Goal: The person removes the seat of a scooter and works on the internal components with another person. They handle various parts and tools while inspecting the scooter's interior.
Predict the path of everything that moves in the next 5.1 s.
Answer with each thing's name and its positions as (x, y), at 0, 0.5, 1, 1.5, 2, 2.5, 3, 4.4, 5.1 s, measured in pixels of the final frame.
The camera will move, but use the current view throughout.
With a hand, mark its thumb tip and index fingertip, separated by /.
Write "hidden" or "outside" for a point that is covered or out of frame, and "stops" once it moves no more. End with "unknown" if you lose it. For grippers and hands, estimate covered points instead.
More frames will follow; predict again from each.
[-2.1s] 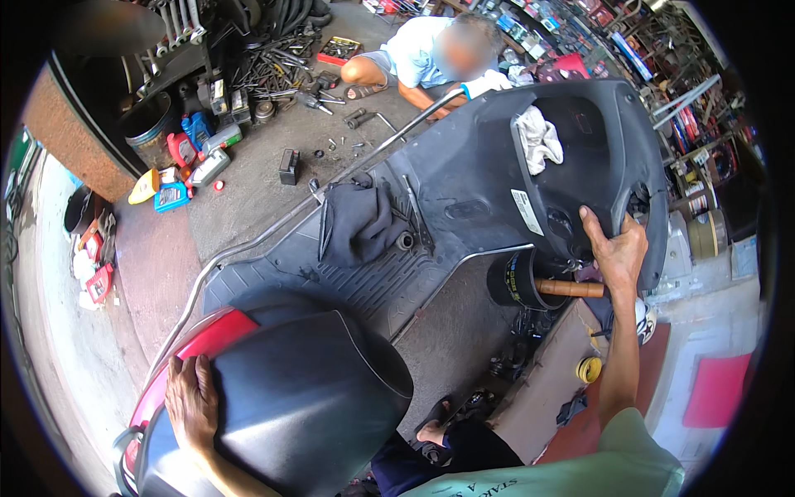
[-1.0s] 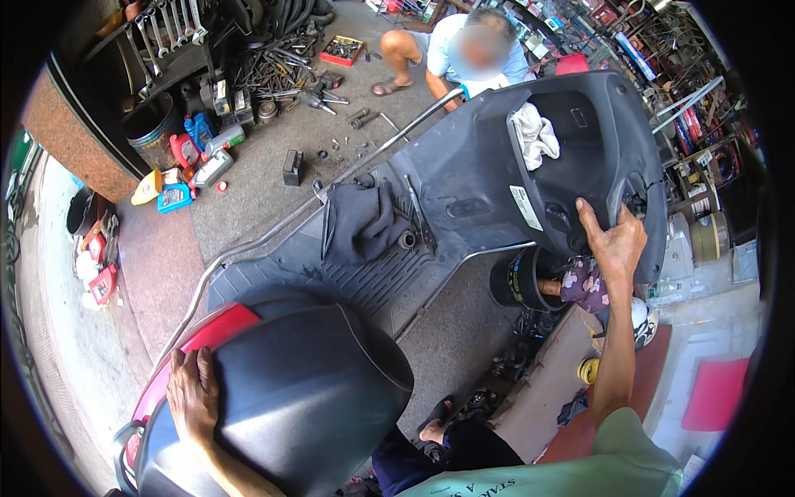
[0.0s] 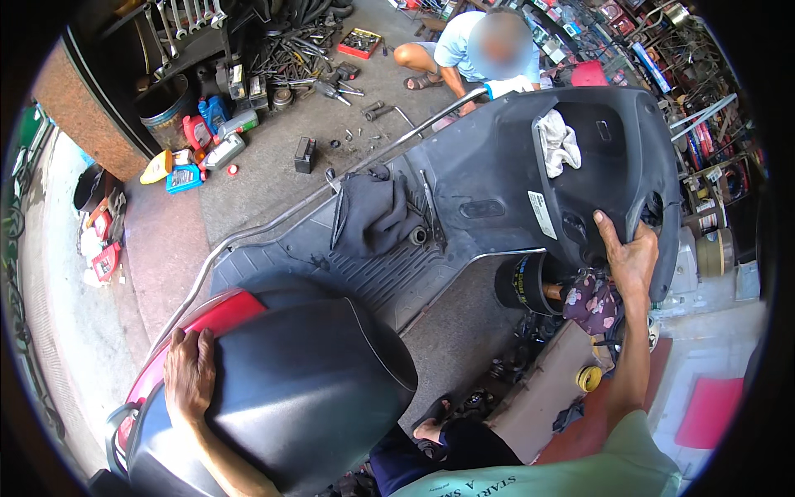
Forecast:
black and red scooter: (383, 272) (400, 264) (415, 261) (417, 264) (416, 278) (412, 263) (399, 244) (420, 194) (421, 215)
left hand: (204, 334)/(200, 343) (202, 326)/(195, 329) (201, 322)/(190, 324) (202, 314)/(194, 319) (210, 298)/(195, 288) (197, 268)/(196, 258) (192, 245)/(193, 238) (154, 337)/(120, 347) (161, 339)/(124, 352)
right hand: (600, 214)/(613, 216) (594, 196)/(616, 209) (589, 189)/(612, 206) (587, 183)/(611, 198) (570, 163)/(596, 175) (547, 130)/(570, 127) (526, 110)/(548, 116) (515, 137)/(531, 144) (507, 130)/(521, 136)

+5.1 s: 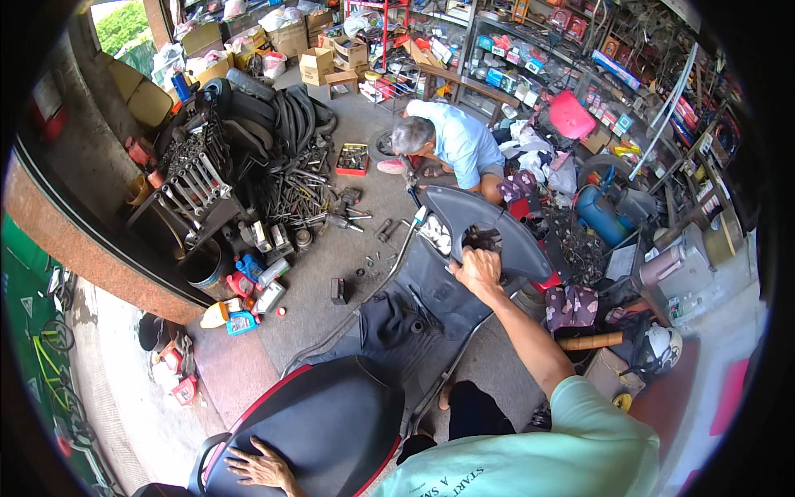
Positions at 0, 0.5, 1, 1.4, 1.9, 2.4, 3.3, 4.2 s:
left hand: (251, 444)/(226, 452) (244, 446)/(222, 455) (246, 467)/(228, 482) (247, 469)/(229, 484) (248, 465)/(229, 481) stops

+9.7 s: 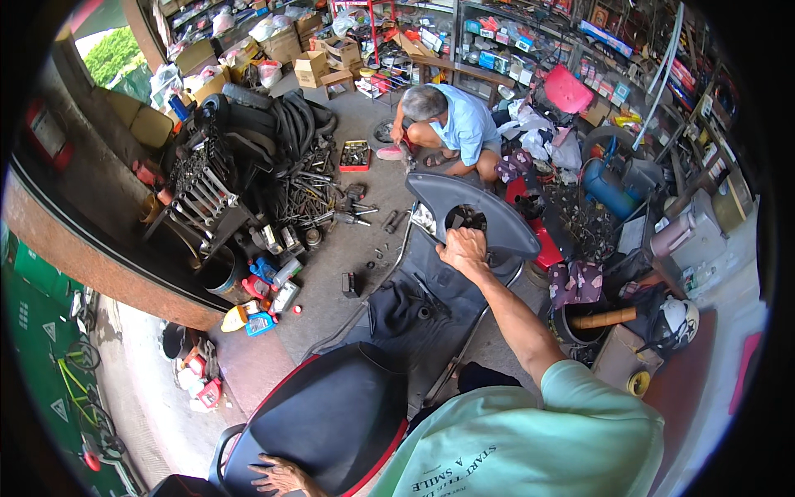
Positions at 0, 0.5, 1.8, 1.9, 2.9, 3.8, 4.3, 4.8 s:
left hand: (262, 456)/(247, 466) (274, 404)/(262, 409) (281, 398)/(267, 404) stops

